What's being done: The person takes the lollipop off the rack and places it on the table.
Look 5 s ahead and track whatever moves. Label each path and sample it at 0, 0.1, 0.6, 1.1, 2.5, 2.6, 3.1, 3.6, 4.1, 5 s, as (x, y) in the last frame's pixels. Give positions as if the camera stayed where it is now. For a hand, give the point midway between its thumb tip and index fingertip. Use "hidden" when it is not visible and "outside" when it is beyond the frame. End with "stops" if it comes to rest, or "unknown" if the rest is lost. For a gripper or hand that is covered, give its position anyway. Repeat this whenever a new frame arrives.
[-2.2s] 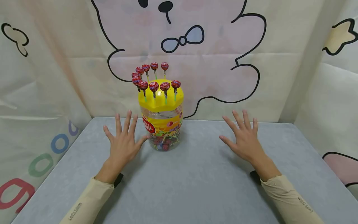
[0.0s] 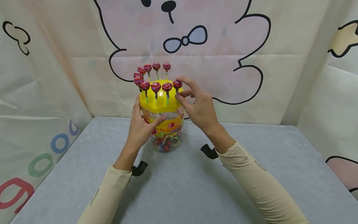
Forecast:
red lollipop with green stick: (177, 87) (177, 87) (179, 80) (191, 88) (197, 113) (197, 115) (197, 120) (197, 127) (198, 132) (198, 133)
right hand: (179, 87) (179, 87) (180, 80) (191, 88) (198, 115) (198, 116) (198, 121) (199, 128) (199, 132) (200, 133)

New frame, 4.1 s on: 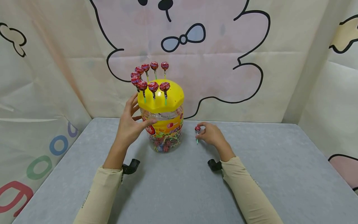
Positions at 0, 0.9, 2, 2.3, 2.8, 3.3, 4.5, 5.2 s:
red lollipop with green stick: (165, 90) (165, 90) (165, 90) (165, 90) (165, 90) (165, 90) (171, 86) (175, 83)
right hand: (199, 132) (200, 133) (184, 115) (183, 115) (185, 113) (184, 113) (177, 87) (181, 84)

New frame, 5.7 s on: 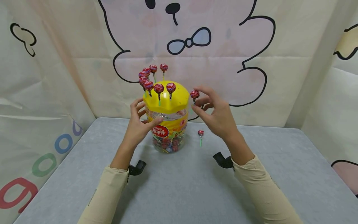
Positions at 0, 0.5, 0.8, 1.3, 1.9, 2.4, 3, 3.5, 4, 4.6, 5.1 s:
red lollipop with green stick: (195, 97) (202, 109) (203, 110) (206, 113) (208, 120) (208, 127) (210, 132) (210, 135) (210, 136) hidden hidden
right hand: (196, 97) (203, 110) (205, 111) (208, 114) (210, 122) (210, 128) (213, 134) (213, 136) (214, 135) (190, 118) (186, 112)

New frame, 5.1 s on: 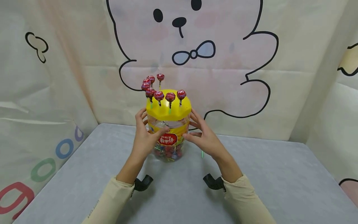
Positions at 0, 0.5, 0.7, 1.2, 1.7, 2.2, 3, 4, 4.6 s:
red lollipop with yellow stick: (181, 97) (181, 97) (181, 97) (181, 97) (177, 92) (179, 93) (183, 90) (211, 124) (217, 128)
right hand: (188, 121) (189, 118) (187, 119) (185, 120) (188, 94) (186, 92) (190, 87) (214, 124) (219, 128)

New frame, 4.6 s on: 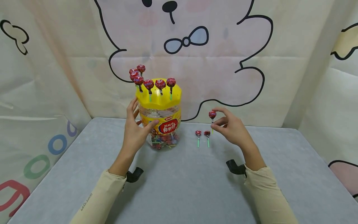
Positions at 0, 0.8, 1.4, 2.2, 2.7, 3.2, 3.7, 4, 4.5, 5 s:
red lollipop with yellow stick: (213, 117) (216, 120) (217, 124) (216, 131) (217, 134) stops
right hand: (214, 118) (218, 120) (220, 125) (219, 132) (220, 135) (220, 136) (219, 135) (221, 131) (217, 120) (186, 114)

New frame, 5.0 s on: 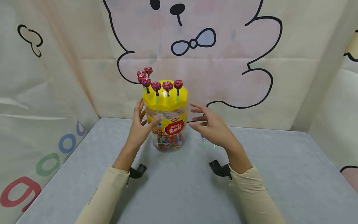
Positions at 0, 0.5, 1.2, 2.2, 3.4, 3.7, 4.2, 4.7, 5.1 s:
red lollipop with green stick: (178, 87) (178, 87) (178, 87) (178, 87) (183, 84) (184, 82) (187, 87) (198, 106) (211, 114)
right hand: (193, 115) (187, 113) (189, 111) (187, 113) (185, 84) (187, 81) (190, 87) (201, 106) (212, 115)

